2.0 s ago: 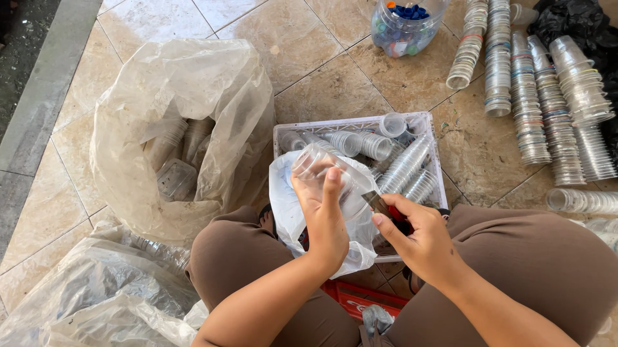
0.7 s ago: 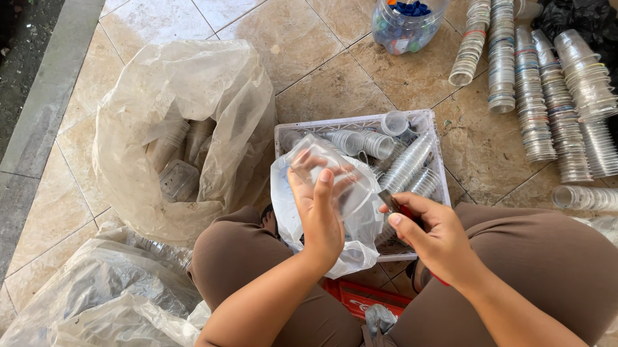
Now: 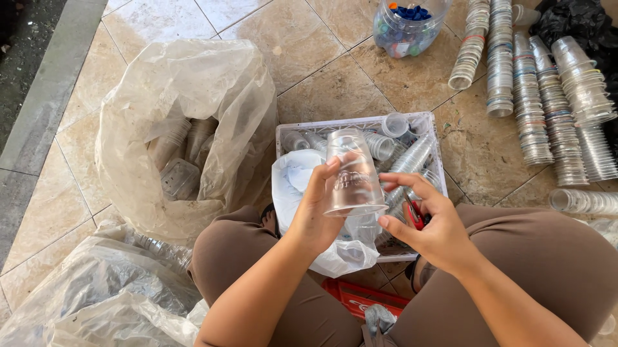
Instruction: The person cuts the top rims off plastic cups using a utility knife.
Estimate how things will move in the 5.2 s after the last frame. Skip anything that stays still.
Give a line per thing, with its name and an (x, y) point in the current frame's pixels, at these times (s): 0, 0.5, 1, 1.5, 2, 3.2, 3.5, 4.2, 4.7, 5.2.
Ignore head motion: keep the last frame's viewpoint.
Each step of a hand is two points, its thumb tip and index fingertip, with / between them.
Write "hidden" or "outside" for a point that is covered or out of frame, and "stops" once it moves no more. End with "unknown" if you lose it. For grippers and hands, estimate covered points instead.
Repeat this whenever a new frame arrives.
red utility knife: (417, 216) (423, 231) (429, 230) (425, 235) (427, 235) (442, 240) (440, 241) (433, 249) (448, 253) (444, 261)
clear plastic cup: (352, 174) (358, 175) (377, 196) (365, 189) (365, 164) (389, 160) (387, 164) (369, 209) (387, 265) (368, 232)
left hand: (330, 161)/(355, 157) (319, 156)/(350, 147) (343, 179)/(356, 143) (338, 195)/(336, 146) (366, 198)/(315, 163) (385, 176)/(364, 142) (383, 180)/(362, 158) (330, 195)/(366, 212) (363, 240)/(377, 272) (356, 238)/(341, 238)
right hand: (383, 220)/(385, 180) (393, 204)/(389, 205) (392, 208)/(396, 167) (406, 198)/(396, 191) (412, 195)/(397, 200) (440, 188)/(406, 189) (433, 192)/(403, 197) (415, 202)/(391, 192) (439, 214)/(419, 211) (420, 218)/(411, 226)

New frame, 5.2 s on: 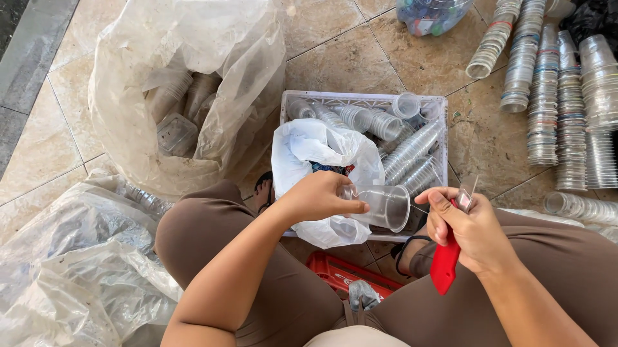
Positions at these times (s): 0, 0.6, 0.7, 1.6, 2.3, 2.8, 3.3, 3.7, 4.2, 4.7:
red utility knife: (452, 241) (447, 243) (440, 247) (477, 213) (617, 292) outside (596, 317) outside (590, 287) outside
clear plastic cup: (377, 204) (324, 168) (317, 151) (424, 160) (609, 226) outside outside outside (521, 221) hidden
left hand: (364, 208)/(347, 208) (323, 182)/(294, 173) (317, 165)/(288, 158) (378, 151)/(395, 167) (533, 195)/(542, 175) outside (608, 294)/outside (372, 117)/(378, 128) (354, 123)/(363, 107) (380, 153)/(389, 144)
right hand: (434, 196)/(422, 203) (428, 218)/(411, 219) (419, 231)/(400, 231) (462, 203)/(448, 130) (610, 287)/outside outside outside outside (526, 224)/(566, 206) outside

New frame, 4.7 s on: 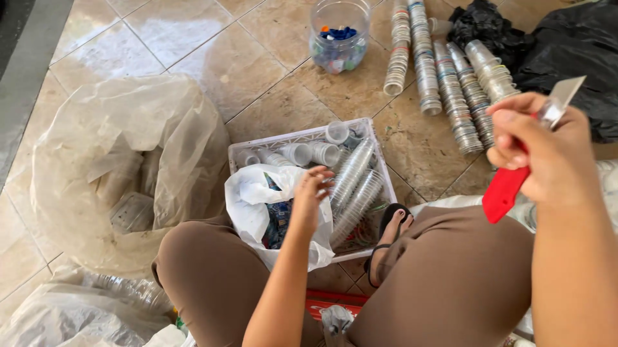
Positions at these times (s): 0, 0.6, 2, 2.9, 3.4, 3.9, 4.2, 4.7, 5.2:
red utility knife: (523, 159) (483, 157) (360, 155) (366, 150) (379, 134) (399, 125) (399, 125) (395, 133) (393, 133)
clear plastic cup: hidden hidden (306, 142) (306, 142) (316, 159) (326, 178) (328, 178) (321, 166) (321, 162)
left hand: (319, 178)/(326, 168) (335, 210)/(342, 207) (314, 182)/(278, 115) (321, 156)/(297, 109) (333, 179)/(319, 138) (337, 197)/(323, 141) (336, 196)/(320, 134) (312, 164)/(313, 123) (314, 160)/(312, 112)
right hand: (500, 117)/(498, 111) (447, 140)/(448, 132) (333, 140)/(338, 138) (367, 122)/(340, 127) (379, 113)/(370, 140) (358, 123)/(374, 142) (353, 125)/(371, 144) (351, 130)/(367, 147) (351, 127)/(366, 146)

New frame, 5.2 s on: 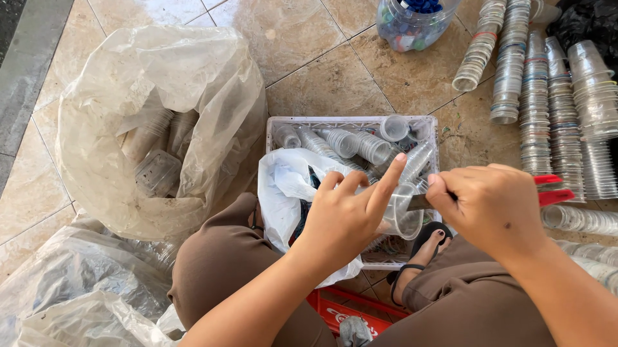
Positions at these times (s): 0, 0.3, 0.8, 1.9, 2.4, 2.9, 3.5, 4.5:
red utility knife: (494, 197) (492, 196) (494, 197) (533, 219) (517, 218) (522, 204) (495, 205) (486, 205)
clear plastic cup: (393, 214) (391, 212) (389, 214) (366, 217) (407, 282) (404, 249) (390, 213) (382, 210)
left hand: (380, 203)/(398, 154) (373, 196)/(398, 151) (377, 233)/(389, 182) (368, 244)/(362, 168) (396, 316)/(450, 240) (420, 286)/(407, 201) (402, 238)/(386, 180) (399, 233)/(367, 185)
right hand: (438, 174)/(449, 198) (435, 174)/(447, 199) (438, 174)/(451, 196) (460, 168)/(478, 199) (440, 182)/(460, 210) (454, 172)/(475, 197) (442, 178)/(451, 192) (428, 180)/(449, 206)

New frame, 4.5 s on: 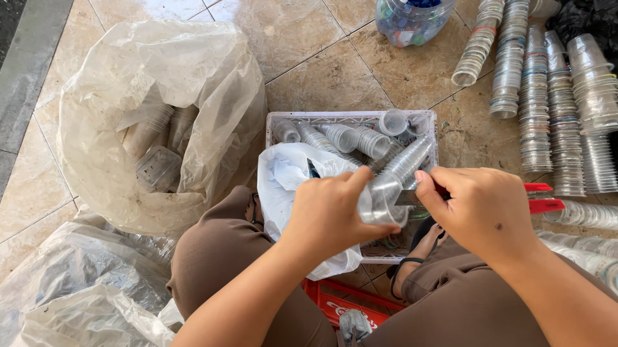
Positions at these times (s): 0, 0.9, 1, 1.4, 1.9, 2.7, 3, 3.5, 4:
clear plastic cup: (379, 204) (379, 213) (379, 213) (377, 211) (377, 219) (370, 204) (372, 207) (375, 211) (375, 210)
left hand: (396, 228)/(363, 179) (393, 240)/(377, 188) (394, 237)/(374, 186) (394, 240)/(375, 182) (393, 250)/(374, 191) (389, 235)/(366, 180) (392, 235)/(367, 180) (396, 237)/(371, 180) (392, 238)/(373, 180)
right hand: (425, 174)/(446, 200) (433, 162)/(452, 187) (433, 165)/(450, 190) (426, 171)/(446, 197) (414, 177)/(437, 200) (417, 174)/(436, 199) (417, 173)/(437, 198) (427, 163)/(440, 186) (431, 163)/(449, 189)

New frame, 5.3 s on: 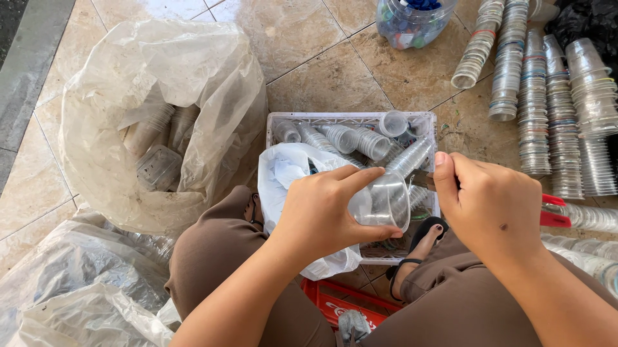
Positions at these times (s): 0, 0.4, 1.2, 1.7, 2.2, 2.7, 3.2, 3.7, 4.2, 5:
red utility knife: (494, 197) (479, 200) (480, 201) (471, 202) (470, 204) (469, 203) (471, 200) (477, 200) (462, 213) (444, 206)
clear plastic cup: (380, 202) (378, 202) (371, 210) (371, 212) (370, 208) (370, 203) (369, 199) (366, 188) (370, 190) (363, 177)
left hand: (397, 233)/(378, 173) (395, 231)/(376, 173) (389, 242)/(367, 187) (388, 243)/(365, 190) (388, 238)/(363, 187) (393, 236)/(366, 184) (393, 230)/(364, 180) (390, 220)/(364, 179) (391, 220)/(366, 169) (388, 206)/(357, 156)
right hand: (448, 155)/(457, 188) (434, 163)/(443, 191) (427, 168)/(442, 197) (419, 176)/(436, 200) (417, 178)/(434, 201) (416, 176)/(433, 200) (419, 172)/(434, 196) (426, 168)/(436, 191) (441, 161)/(417, 186) (411, 205)/(413, 213)

